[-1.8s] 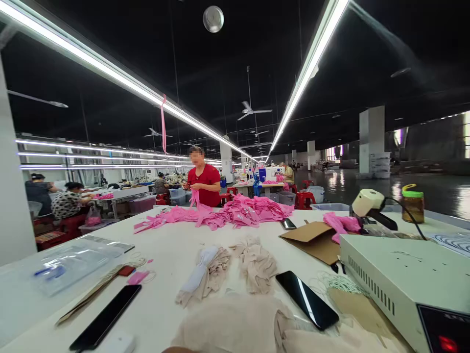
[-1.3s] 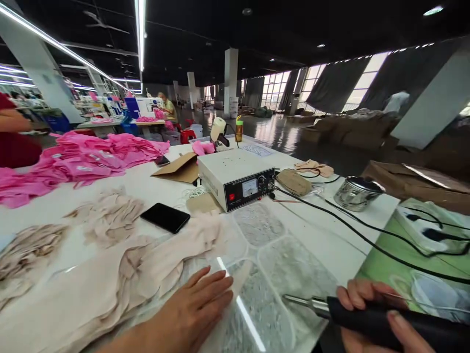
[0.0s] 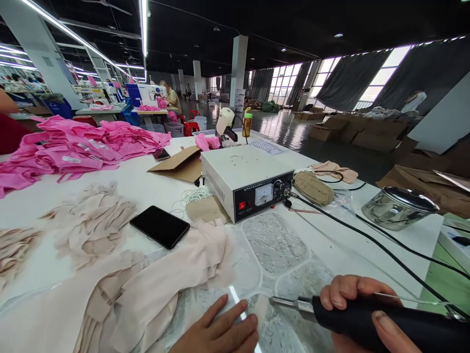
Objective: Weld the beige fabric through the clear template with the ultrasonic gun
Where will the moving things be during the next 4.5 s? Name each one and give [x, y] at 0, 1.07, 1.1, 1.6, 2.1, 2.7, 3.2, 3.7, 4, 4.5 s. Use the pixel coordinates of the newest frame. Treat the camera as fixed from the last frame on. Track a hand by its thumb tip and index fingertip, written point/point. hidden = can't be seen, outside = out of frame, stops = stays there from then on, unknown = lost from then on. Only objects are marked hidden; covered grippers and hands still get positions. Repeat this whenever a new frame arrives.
black ultrasonic welding gun: [393, 325] [383, 321] [383, 321] [385, 322] [383, 322] [382, 322] [380, 324] [380, 326] [373, 328] [385, 333]
left hand: [243, 352]/[256, 336] outside/[255, 335] outside/[255, 335] outside/[257, 333] outside/[257, 335] outside/[257, 334] outside/[257, 333] outside/[255, 337] stops
right hand: [378, 307]/[367, 298] [367, 299]/[362, 293] [367, 299]/[362, 293] [371, 304]/[367, 298] [369, 302]/[360, 297] [354, 294]/[355, 298] [346, 294]/[344, 294] [348, 296]/[346, 296] [339, 300]/[336, 299] [361, 309]/[352, 304]

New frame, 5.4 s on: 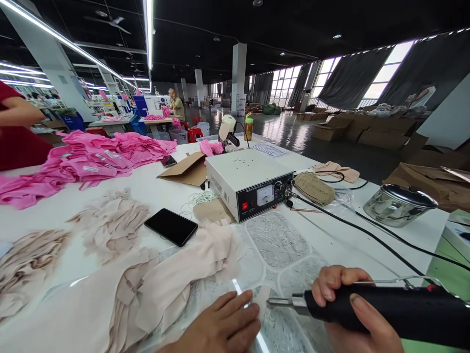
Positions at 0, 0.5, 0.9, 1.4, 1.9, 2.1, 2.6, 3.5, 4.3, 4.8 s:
black ultrasonic welding gun: [386, 310] [387, 311] [437, 343] [464, 341] [456, 333] [453, 328] [446, 323] [435, 312] [435, 310] [452, 328]
sheer beige fabric piece: [262, 309] [267, 317] [272, 324] [279, 334] [278, 332] [279, 327] [273, 337] [270, 336] [272, 335] [272, 341]
right hand: [355, 291]/[348, 288] [336, 286]/[336, 280] [368, 304]/[370, 299] [379, 300]/[373, 293] [379, 299]/[371, 290] [378, 297]/[369, 286] [377, 293]/[369, 283] [369, 287]/[362, 276] [366, 284]/[362, 274] [384, 303]/[373, 292]

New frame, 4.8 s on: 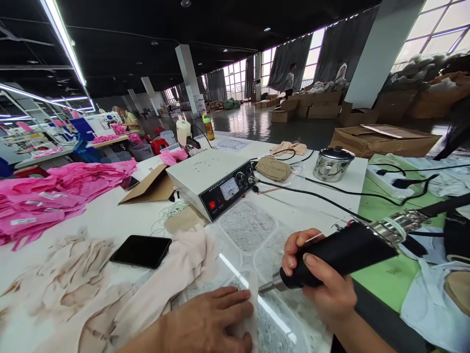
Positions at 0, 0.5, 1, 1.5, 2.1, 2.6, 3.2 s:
black ultrasonic welding gun: [347, 252] [339, 262] [335, 268] [336, 268] [329, 265] [333, 277] [338, 281]
sheer beige fabric piece: [253, 322] [252, 321] [252, 324] [255, 311] [254, 308] [253, 322] [253, 322]
right hand: [309, 252]/[304, 246] [305, 266]/[300, 260] [304, 264]/[299, 261] [301, 266]/[297, 264] [296, 264]/[294, 264] [300, 276]/[296, 278] [301, 282]/[297, 282]

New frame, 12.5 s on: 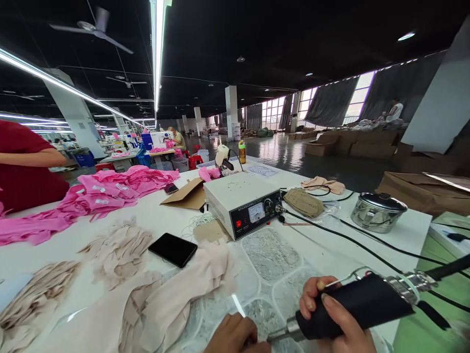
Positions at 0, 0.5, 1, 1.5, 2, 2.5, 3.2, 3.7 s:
black ultrasonic welding gun: [358, 305] [406, 333] outside outside outside outside [410, 347] [403, 344]
right hand: [325, 293]/[325, 292] [357, 315]/[354, 310] [371, 335]/[359, 326] [380, 345]/[362, 338] unknown

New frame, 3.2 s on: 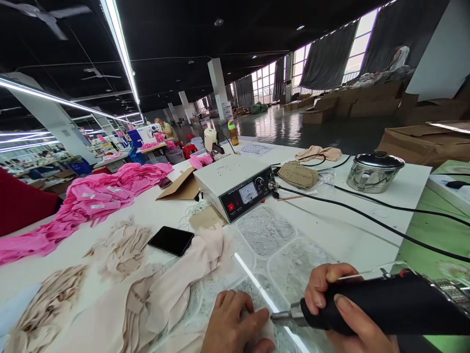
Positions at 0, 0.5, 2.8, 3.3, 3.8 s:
sheer beige fabric piece: [266, 333] [266, 335] [234, 320] [234, 316] [232, 316]
left hand: [270, 336]/[268, 314] [266, 338]/[268, 316] outside outside outside

